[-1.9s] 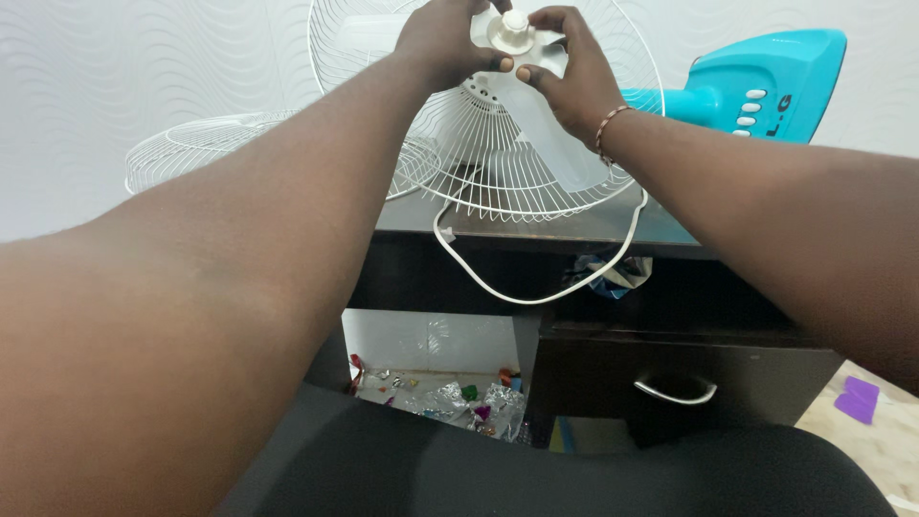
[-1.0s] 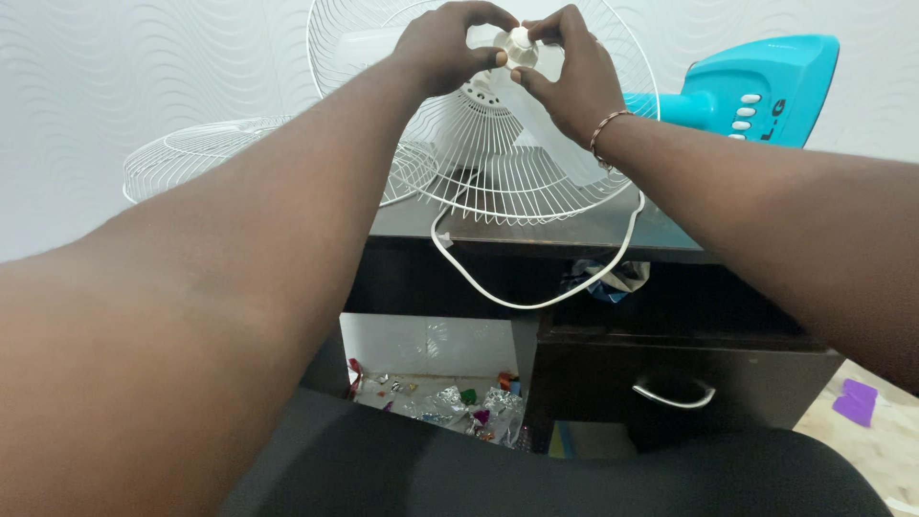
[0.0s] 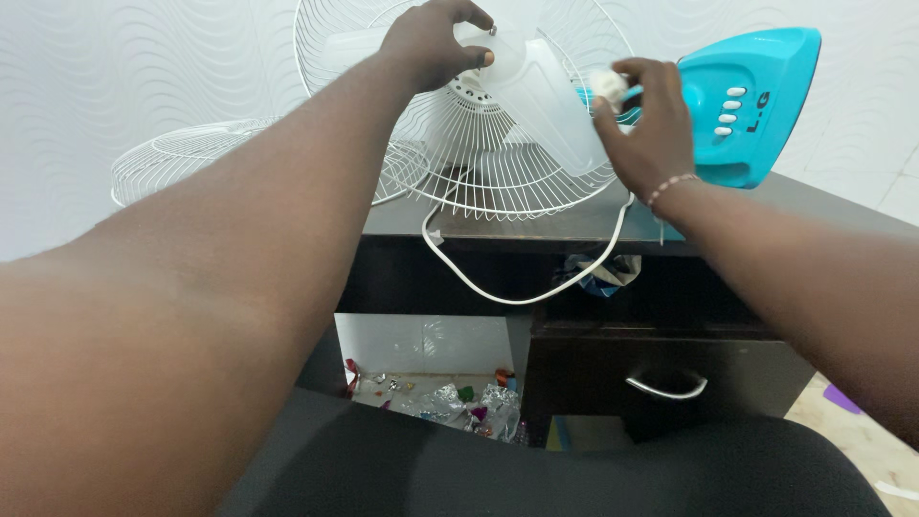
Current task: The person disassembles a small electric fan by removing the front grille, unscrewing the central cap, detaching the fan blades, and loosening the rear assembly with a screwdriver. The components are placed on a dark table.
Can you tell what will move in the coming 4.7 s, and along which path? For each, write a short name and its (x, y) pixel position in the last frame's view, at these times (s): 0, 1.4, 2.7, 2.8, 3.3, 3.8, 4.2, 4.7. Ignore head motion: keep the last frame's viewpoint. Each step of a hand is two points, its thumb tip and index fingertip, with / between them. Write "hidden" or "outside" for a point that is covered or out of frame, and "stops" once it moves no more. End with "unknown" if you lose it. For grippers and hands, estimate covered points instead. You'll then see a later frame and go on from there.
white blade cap knob: (606, 89) (619, 177) stops
left hand: (487, 63)/(484, 29) (489, 63)/(484, 25) (537, 108)/(489, 98) (522, 99)/(486, 111) (472, 35)/(478, 63) (469, 30)/(470, 47) (481, 40)/(483, 56) (480, 40)/(478, 52)
right hand: (600, 107)/(622, 72) (639, 160)/(632, 179) (645, 146)/(653, 139) (643, 145)/(650, 135) (648, 138)/(642, 132) (649, 138)/(641, 134) (647, 138)/(638, 132) (613, 130)/(634, 130)

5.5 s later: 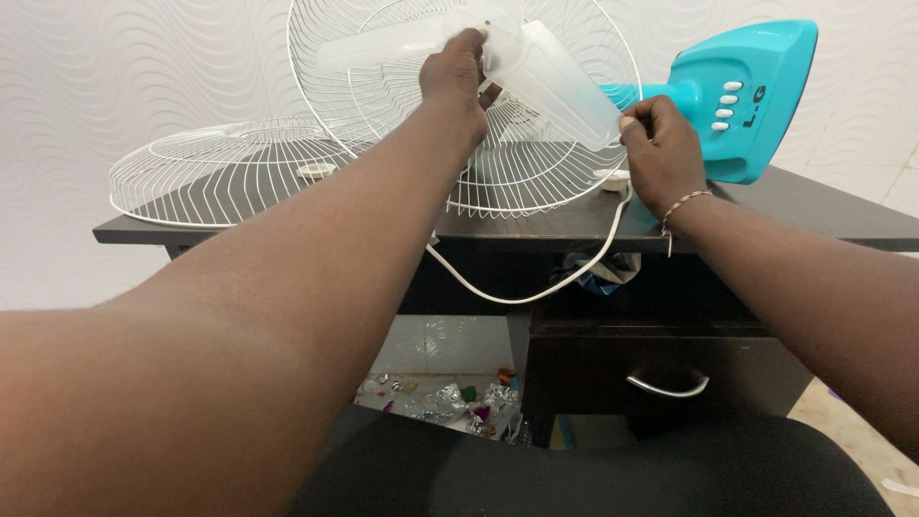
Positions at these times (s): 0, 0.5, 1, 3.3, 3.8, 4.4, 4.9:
translucent white fan blade: (495, 46) (491, 38) (505, 30) hidden (155, 53) (269, 141) (305, 138)
left hand: (483, 29)/(471, 40) (487, 36)/(473, 38) (491, 20)/(480, 22) unknown
right hand: (626, 121)/(631, 125) (609, 133)/(616, 137) (609, 124)/(609, 139) (620, 104)/(608, 145) (619, 106)/(608, 144) (617, 110)/(606, 148) (608, 115)/(605, 151)

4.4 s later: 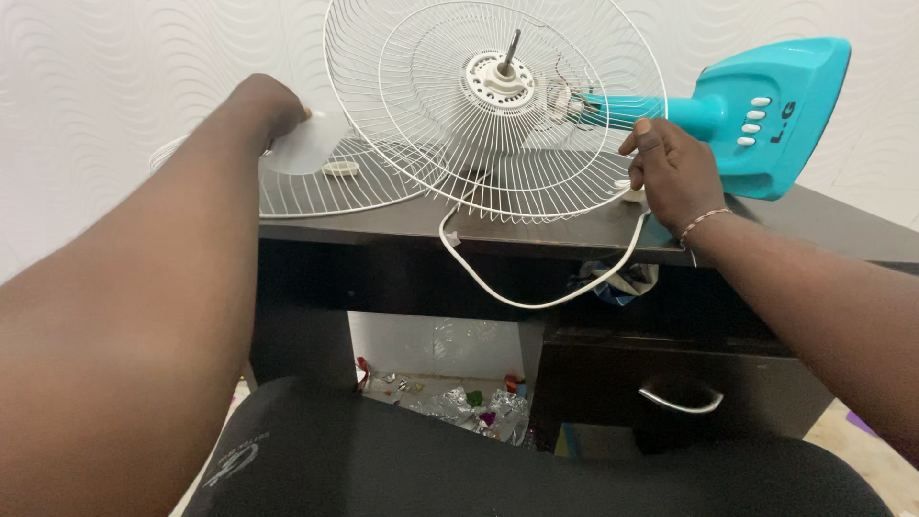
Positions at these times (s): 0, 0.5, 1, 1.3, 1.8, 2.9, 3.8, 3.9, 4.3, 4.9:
translucent white fan blade: (299, 136) (333, 135) (333, 126) (333, 126) (333, 126) (333, 126) (333, 126) (333, 126) (333, 126) hidden
left hand: (306, 115)/(295, 126) (308, 112)/(294, 123) (365, 30)/(364, 11) (483, 117)/(483, 81) (485, 118)/(496, 53) (488, 109)/(499, 64) (501, 100)/(484, 78) (503, 100)/(486, 80) (502, 108)/(487, 89) (501, 113)/(490, 55)
right hand: (641, 119)/(628, 156) (631, 123)/(627, 159) (616, 144)/(628, 156) (612, 150)/(624, 160) (602, 160)/(615, 167) (554, 138)/(559, 159) (523, 116)/(525, 91) (526, 117)/(526, 92) (524, 126)/(528, 82) (522, 127)/(527, 86)

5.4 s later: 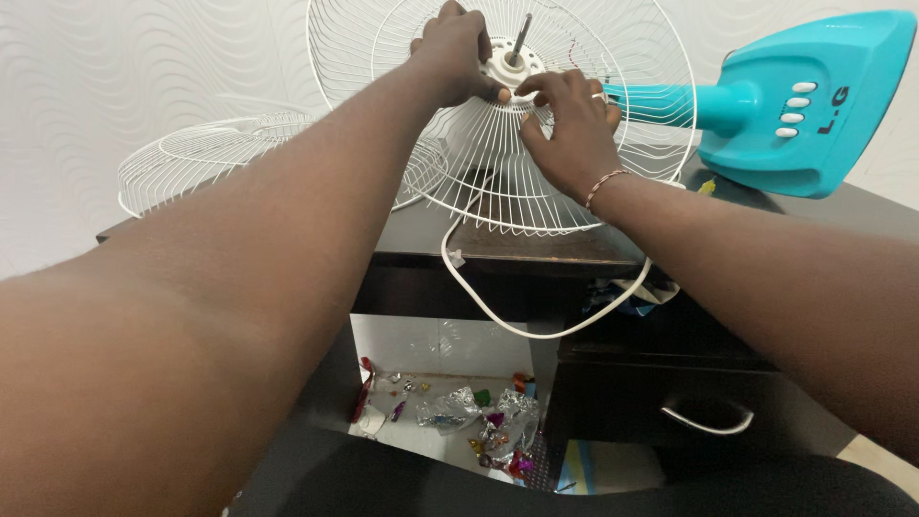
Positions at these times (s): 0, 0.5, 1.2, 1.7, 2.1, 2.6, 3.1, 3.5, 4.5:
left hand: (504, 105)/(479, 58) (503, 102)/(481, 71) (510, 106)/(501, 46) (510, 106)/(502, 20) (512, 109)/(507, 38) (505, 106)/(482, 60) (507, 103)/(484, 63) (511, 111)/(504, 35) (509, 107)/(489, 48)
right hand: (531, 127)/(525, 98) (530, 126)/(528, 90) (532, 130)/(539, 80) (533, 131)/(537, 80) (531, 131)/(536, 77) (532, 131)/(537, 81) (532, 129)/(533, 88) (531, 130)/(534, 88) (531, 130)/(538, 76)

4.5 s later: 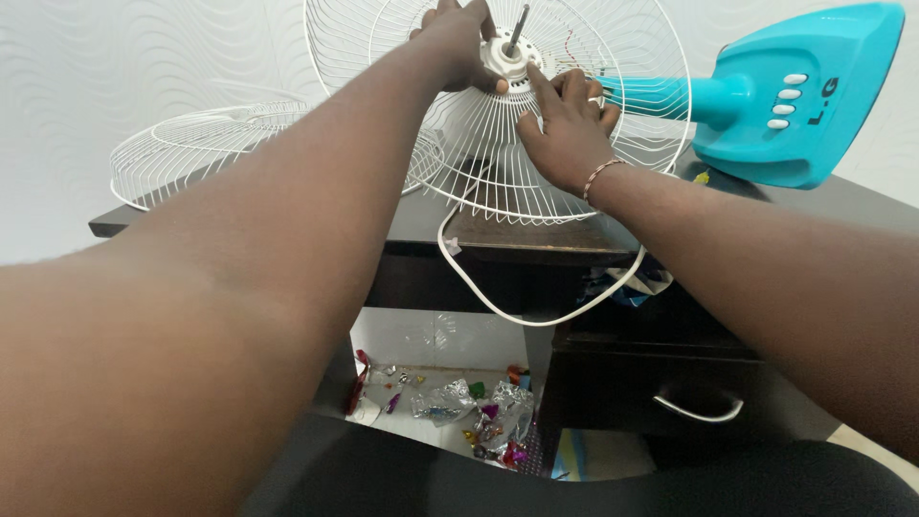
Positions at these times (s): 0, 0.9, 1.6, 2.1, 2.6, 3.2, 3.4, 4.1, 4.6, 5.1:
left hand: (503, 98)/(483, 37) (501, 99)/(495, 32) (502, 93)/(486, 26) (504, 97)/(496, 25) (501, 92)/(474, 52) (502, 95)/(490, 30) (502, 90)/(477, 60) (502, 91)/(477, 45) (504, 90)/(485, 19) (503, 88)/(475, 64)

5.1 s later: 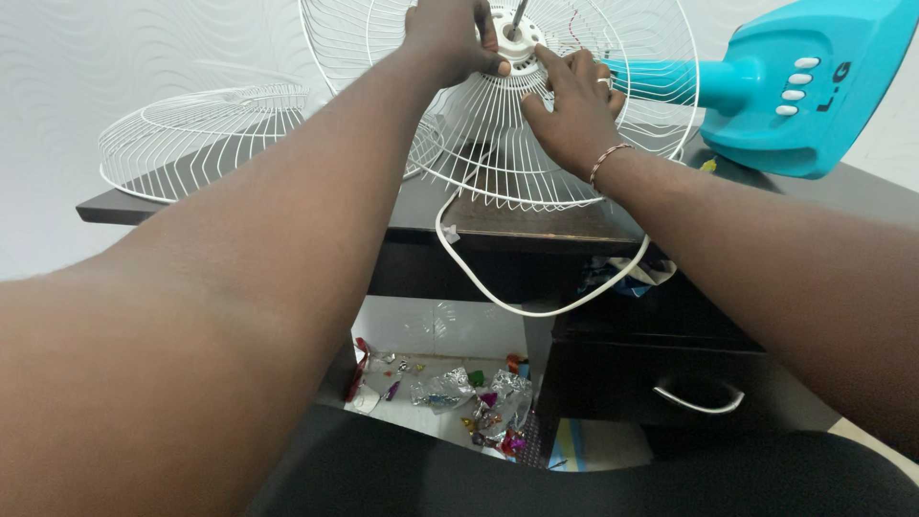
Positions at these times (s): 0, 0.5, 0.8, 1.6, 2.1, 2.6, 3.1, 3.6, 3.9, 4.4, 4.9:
left hand: (507, 75)/(480, 50) (506, 77)/(494, 11) (506, 79)/(500, 7) (509, 79)/(497, 10) (508, 77)/(496, 13) (504, 73)/(475, 34) (509, 70)/(485, 49) (507, 72)/(488, 18) (504, 74)/(485, 20) (478, 39)/(480, 20) (476, 39)/(482, 21)
right hand: (531, 107)/(539, 50) (533, 110)/(536, 57) (530, 110)/(533, 52) (533, 110)/(531, 57) (534, 111)/(531, 54) (531, 102)/(536, 63) (530, 91)/(535, 49) (525, 98)/(536, 45) (517, 93)/(532, 45) (497, 66)/(541, 44) (512, 64)/(538, 40)

